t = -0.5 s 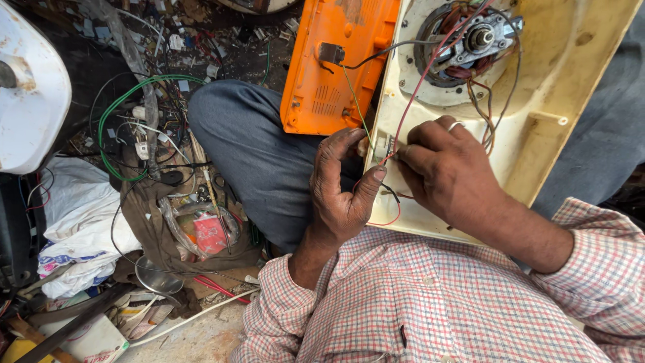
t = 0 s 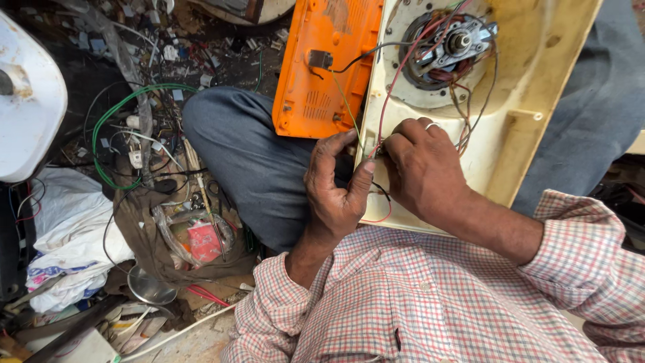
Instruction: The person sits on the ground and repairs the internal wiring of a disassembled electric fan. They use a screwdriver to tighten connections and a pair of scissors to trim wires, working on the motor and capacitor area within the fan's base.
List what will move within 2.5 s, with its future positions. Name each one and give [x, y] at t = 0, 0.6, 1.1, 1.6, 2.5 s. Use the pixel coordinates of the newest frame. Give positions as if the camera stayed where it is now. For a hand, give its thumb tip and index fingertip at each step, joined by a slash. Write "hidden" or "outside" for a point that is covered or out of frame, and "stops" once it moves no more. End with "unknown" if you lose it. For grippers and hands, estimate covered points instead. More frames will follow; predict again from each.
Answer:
cream plastic fan base with motor: [462, 106] [451, 116] [454, 116] [447, 109] [453, 114]
grey-brown motor wire: [492, 86] [492, 86] [489, 102] [509, 79] [543, 4]
left hand: [371, 163]/[350, 133] [367, 167]/[341, 133] [354, 194]/[346, 177] [428, 238]/[395, 185] [414, 242]/[392, 171]
right hand: [389, 164]/[389, 151] [389, 170]/[389, 143] [435, 196]/[433, 169] [474, 141]/[476, 131] [588, 85]/[600, 77]

